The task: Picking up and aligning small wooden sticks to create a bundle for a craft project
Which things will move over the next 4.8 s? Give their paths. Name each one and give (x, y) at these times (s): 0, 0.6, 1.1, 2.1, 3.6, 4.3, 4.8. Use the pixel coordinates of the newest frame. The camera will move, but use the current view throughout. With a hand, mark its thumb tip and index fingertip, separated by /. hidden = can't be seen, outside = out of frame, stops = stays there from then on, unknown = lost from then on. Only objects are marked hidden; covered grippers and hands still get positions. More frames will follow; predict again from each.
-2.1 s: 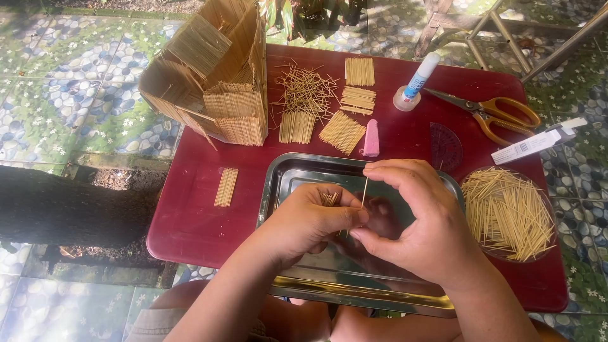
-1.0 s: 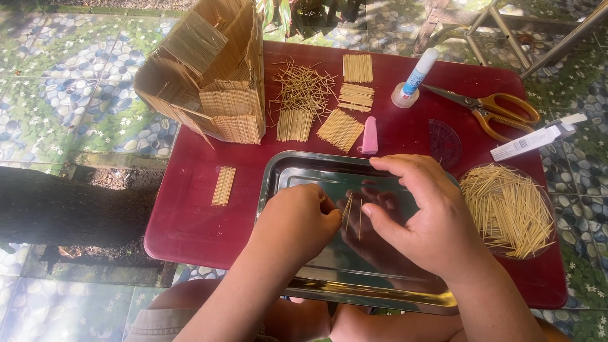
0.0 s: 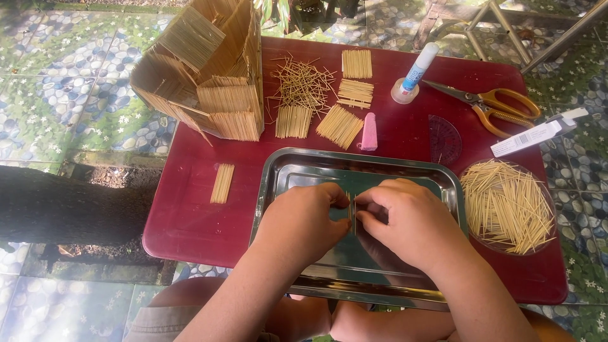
small bunch of toothpicks: hidden hidden (330, 199) (342, 210) (323, 190) stops
wooden toothpick: hidden hidden hidden (347, 209) (361, 190) stops
left hand: (345, 221)/(341, 205) (347, 221)/(343, 204) (360, 224)/(366, 204) (370, 241)/(368, 229) (360, 199)/(358, 203) (361, 203)/(358, 207) (366, 206)/(355, 210)
right hand: (361, 215)/(359, 206) (356, 214)/(355, 203) (370, 191)/(365, 187) (355, 203)/(355, 209) (353, 228)/(365, 165) (353, 229)/(364, 170) (352, 227)/(361, 172)

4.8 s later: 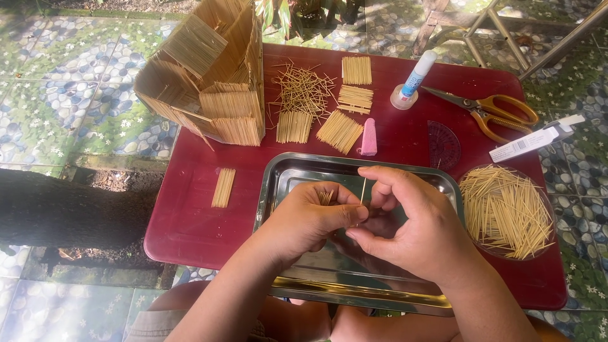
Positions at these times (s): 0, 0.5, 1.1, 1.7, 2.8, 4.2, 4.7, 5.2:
small bunch of toothpicks: (326, 198) (325, 196) (325, 194) (325, 193) hidden hidden hidden (342, 207)
wooden toothpick: (362, 198) (362, 198) (361, 197) (361, 198) (342, 208) (350, 214) (349, 215) hidden
left hand: (366, 210)/(354, 214) (362, 207)/(360, 212) (359, 204)/(362, 208) (360, 199)/(359, 208) (335, 210)/(336, 205) (341, 215)/(342, 205) (348, 211)/(343, 199) (362, 211)/(355, 204)
right hand: (352, 230)/(361, 176) (352, 229)/(362, 176) (352, 229)/(361, 174) (351, 231)/(360, 177) (364, 225)/(360, 213) (355, 220)/(357, 206) (366, 204)/(360, 197) (360, 206)/(355, 201)

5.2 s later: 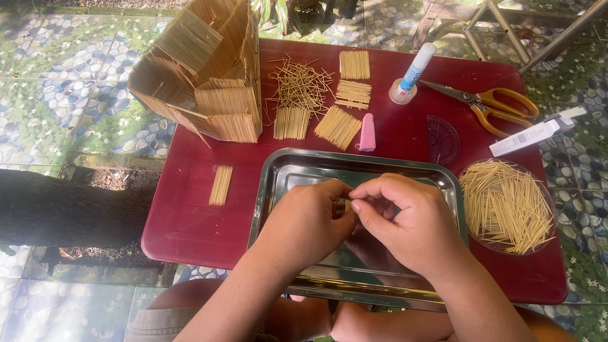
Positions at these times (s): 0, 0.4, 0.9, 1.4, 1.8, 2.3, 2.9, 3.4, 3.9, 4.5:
small bunch of toothpicks: (339, 203) (340, 206) (344, 211) (345, 212) (341, 211) hidden hidden hidden (321, 190) (320, 191)
wooden toothpick: hidden hidden (349, 209) (350, 210) (355, 209) (362, 196) (357, 187) (357, 191) stops
left hand: (359, 207)/(352, 200) (358, 219)/(353, 206) (360, 229)/(354, 221) (362, 233)/(355, 220) (364, 225)/(356, 216) (357, 199)/(366, 220) (358, 182)/(381, 190) (361, 182)/(383, 189) (359, 201)/(353, 207) (364, 203)/(349, 211)
right hand: (356, 203)/(351, 198) (354, 203)/(351, 202) (355, 203)/(356, 211) (356, 207)/(359, 215) (364, 201)/(369, 214) (380, 189)/(378, 195) (347, 217)/(363, 164) (346, 226)/(358, 165) (349, 224)/(359, 163) (351, 225)/(359, 170)

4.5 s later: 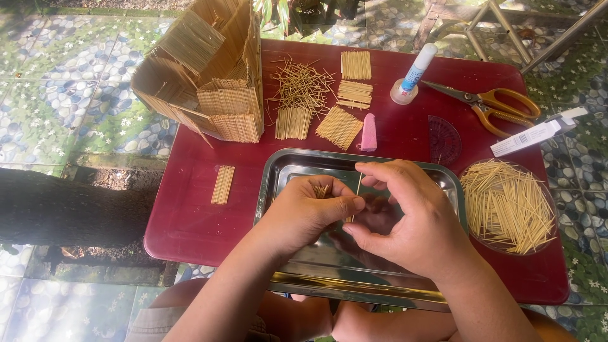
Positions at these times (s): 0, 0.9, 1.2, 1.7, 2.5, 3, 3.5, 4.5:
small bunch of toothpicks: (320, 191) (324, 192) (323, 192) (322, 192) (321, 193) (321, 190) (321, 186) (306, 169)
wooden toothpick: (357, 195) (358, 192) (358, 192) (359, 192) (358, 192) (336, 183) (355, 177) hidden
left hand: (364, 203)/(349, 211) (365, 208)/(349, 210) (363, 205)/(353, 209) (362, 205)/(355, 211) (359, 201)/(354, 214) (337, 191)/(327, 207) (354, 184)/(356, 195) (335, 168)/(344, 166)
right hand: (351, 225)/(359, 170) (352, 223)/(367, 161) (352, 223)/(368, 161) (353, 225)/(367, 161) (353, 226)/(367, 163) (361, 209)/(369, 160) (355, 206)/(352, 209) (329, 112)/(329, 113)

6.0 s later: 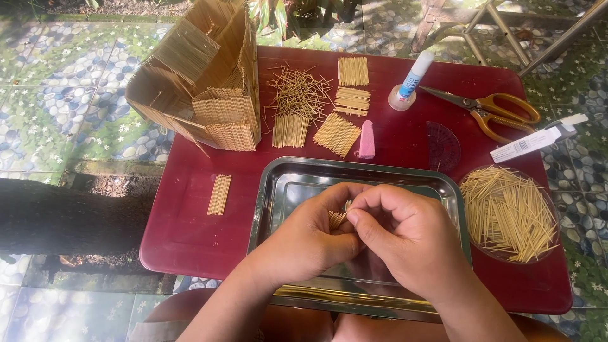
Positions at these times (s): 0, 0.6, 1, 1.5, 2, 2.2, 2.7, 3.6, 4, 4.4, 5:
small bunch of toothpicks: (336, 219) (337, 218) (336, 218) (329, 214) (316, 200) (317, 201) (320, 203) stops
wooden toothpick: (344, 217) (344, 216) (359, 212) (376, 226) (356, 201) stops
left hand: (353, 243)/(377, 209) (356, 242)/(378, 213) (360, 243)/(380, 206) (366, 234)/(368, 236) (360, 211)/(352, 219) (360, 211)/(354, 218) (365, 215)/(348, 220) (363, 217)/(352, 221) (358, 216)/(354, 221) (359, 214)/(355, 220) (363, 220)/(350, 220)
right hand: (355, 213)/(350, 219) (355, 214)/(350, 218) (390, 196)/(382, 205) (389, 199)/(389, 216) (363, 235)/(369, 170) (352, 240)/(365, 172) (351, 235)/(359, 180) stops

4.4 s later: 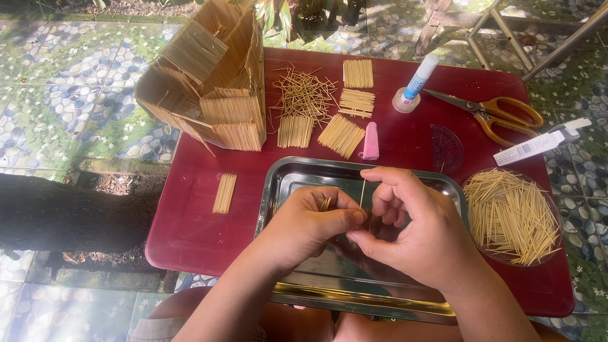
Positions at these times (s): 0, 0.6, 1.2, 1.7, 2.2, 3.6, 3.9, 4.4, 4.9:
small bunch of toothpicks: (323, 203) (326, 203) (326, 203) (325, 203) (325, 202) (312, 183) (305, 179) (339, 205) (336, 221)
left hand: (363, 214)/(358, 220) (367, 220)/(354, 220) (367, 218)/(353, 219) (364, 216)/(356, 220) (363, 214)/(357, 219) (340, 180)/(346, 176) (331, 177)/(338, 173) (349, 232)/(380, 208) (348, 244)/(374, 221)
right hand: (354, 235)/(365, 180) (356, 231)/(364, 179) (356, 232)/(363, 179) (354, 232)/(367, 179) (354, 233)/(365, 179) (336, 128)/(346, 93) (342, 120)/(344, 106) (362, 215)/(353, 202) (351, 218)/(344, 222)

